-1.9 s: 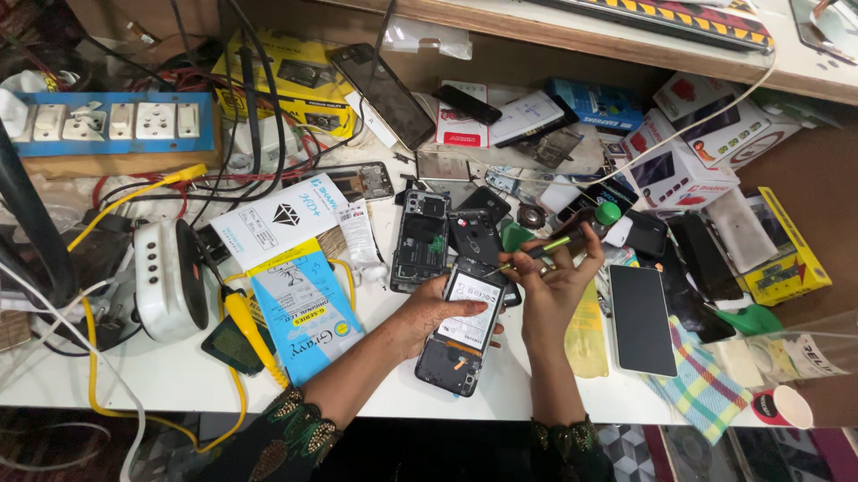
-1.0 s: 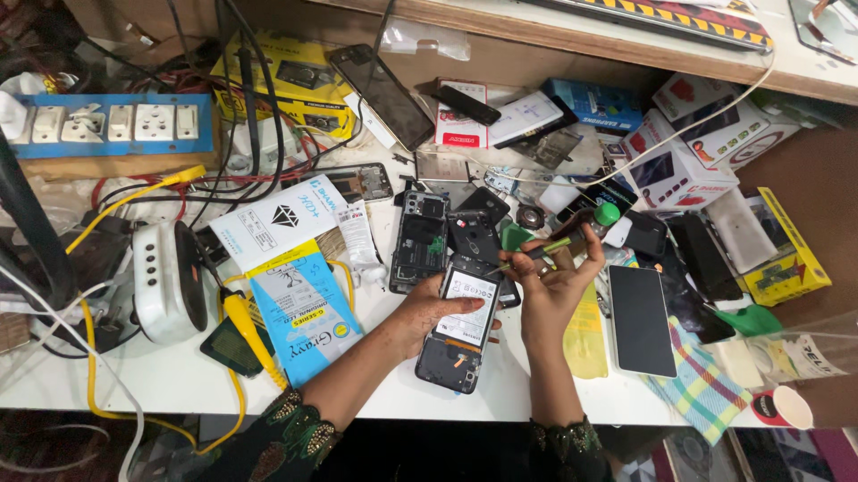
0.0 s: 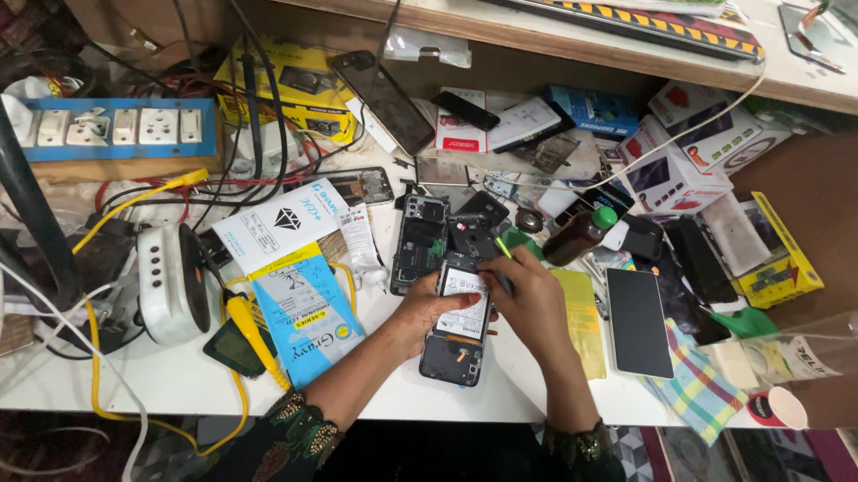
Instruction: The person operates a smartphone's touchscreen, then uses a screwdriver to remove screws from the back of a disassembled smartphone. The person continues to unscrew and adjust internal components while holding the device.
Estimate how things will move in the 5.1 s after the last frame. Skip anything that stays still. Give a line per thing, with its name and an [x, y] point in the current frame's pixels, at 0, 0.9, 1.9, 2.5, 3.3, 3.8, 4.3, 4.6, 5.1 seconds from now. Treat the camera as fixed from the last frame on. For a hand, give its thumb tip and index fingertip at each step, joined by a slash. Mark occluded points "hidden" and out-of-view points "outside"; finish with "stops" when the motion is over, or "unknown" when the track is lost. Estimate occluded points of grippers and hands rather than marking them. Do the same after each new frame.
green and black precision screwdriver: [507, 254] [510, 242] [508, 246] [531, 242] [528, 240] [529, 240] [520, 243] [511, 245] [511, 241]
right hand: [485, 278]/[485, 267] [490, 274]/[489, 266] [491, 273]/[485, 262] [510, 253]/[580, 209] [507, 254]/[572, 207] [504, 254]/[572, 209] [499, 263]/[553, 222] [497, 262]/[529, 233] [490, 250]/[517, 229]

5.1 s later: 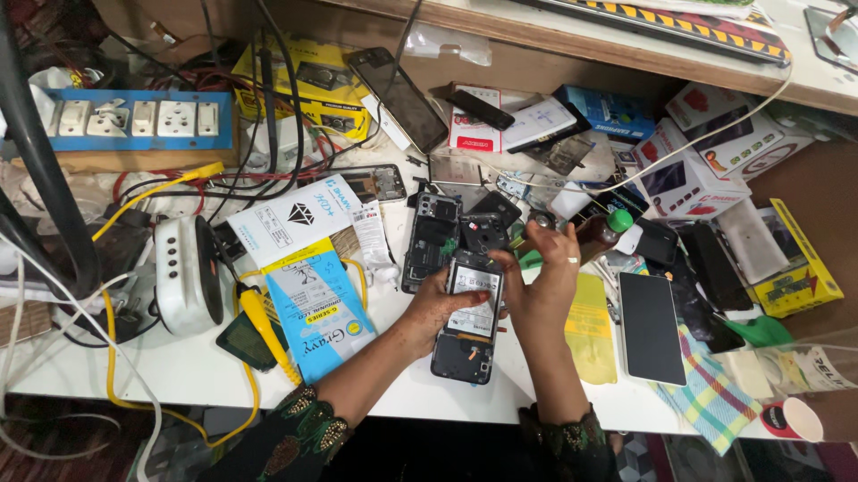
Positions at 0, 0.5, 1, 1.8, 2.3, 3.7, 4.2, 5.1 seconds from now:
green and black precision screwdriver: [526, 241] [523, 237] [526, 238] [525, 238] [529, 243] [533, 243] [533, 247] [546, 256]
left hand: [488, 296]/[491, 278] [487, 293]/[488, 274] [488, 293]/[488, 274] [485, 291]/[486, 272] [486, 292]/[486, 273] [488, 295]/[491, 277] [489, 293]/[488, 273] [477, 281]/[477, 264]
right hand: [504, 249]/[532, 229] [500, 248]/[526, 227] [501, 246]/[535, 227] [502, 255]/[539, 232] [501, 253]/[542, 238] [497, 247]/[544, 237] [506, 253]/[549, 247] [528, 257]/[562, 221]

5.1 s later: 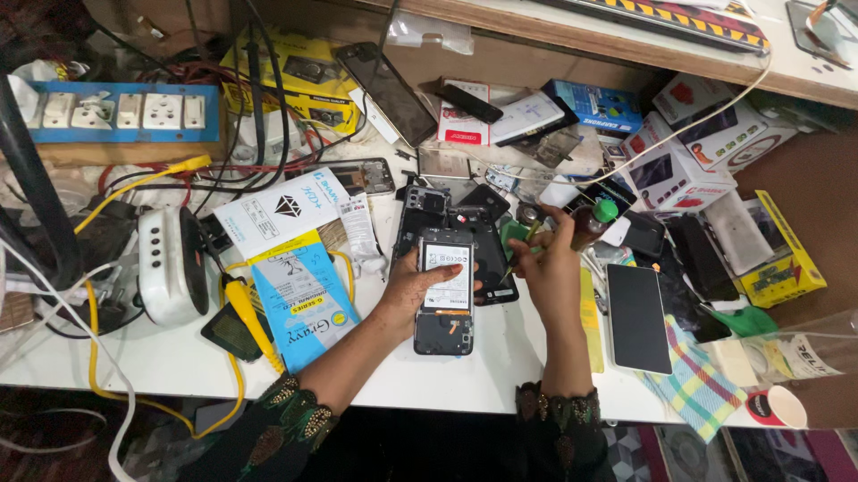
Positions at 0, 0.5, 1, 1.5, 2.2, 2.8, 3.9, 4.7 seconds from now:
opened smartphone with white battery: [445, 292] [446, 292] [446, 295] [454, 310] [459, 323] [457, 323] [457, 323] [454, 313]
green and black precision screwdriver: [528, 244] [528, 246] [529, 245] [537, 236] [527, 233] [525, 234] [532, 231] [508, 240]
left hand: [460, 269]/[460, 253] [461, 271]/[462, 253] [463, 272]/[464, 254] [476, 292]/[476, 278] [483, 305]/[489, 287] [484, 306]/[491, 288] [482, 306]/[491, 288] [477, 292]/[478, 274]
right hand: [511, 245]/[544, 209] [508, 246]/[541, 208] [518, 238]/[557, 207] [535, 226]/[575, 203] [524, 227]/[564, 202] [521, 227]/[563, 201] [516, 236]/[568, 206] [495, 261]/[520, 233]

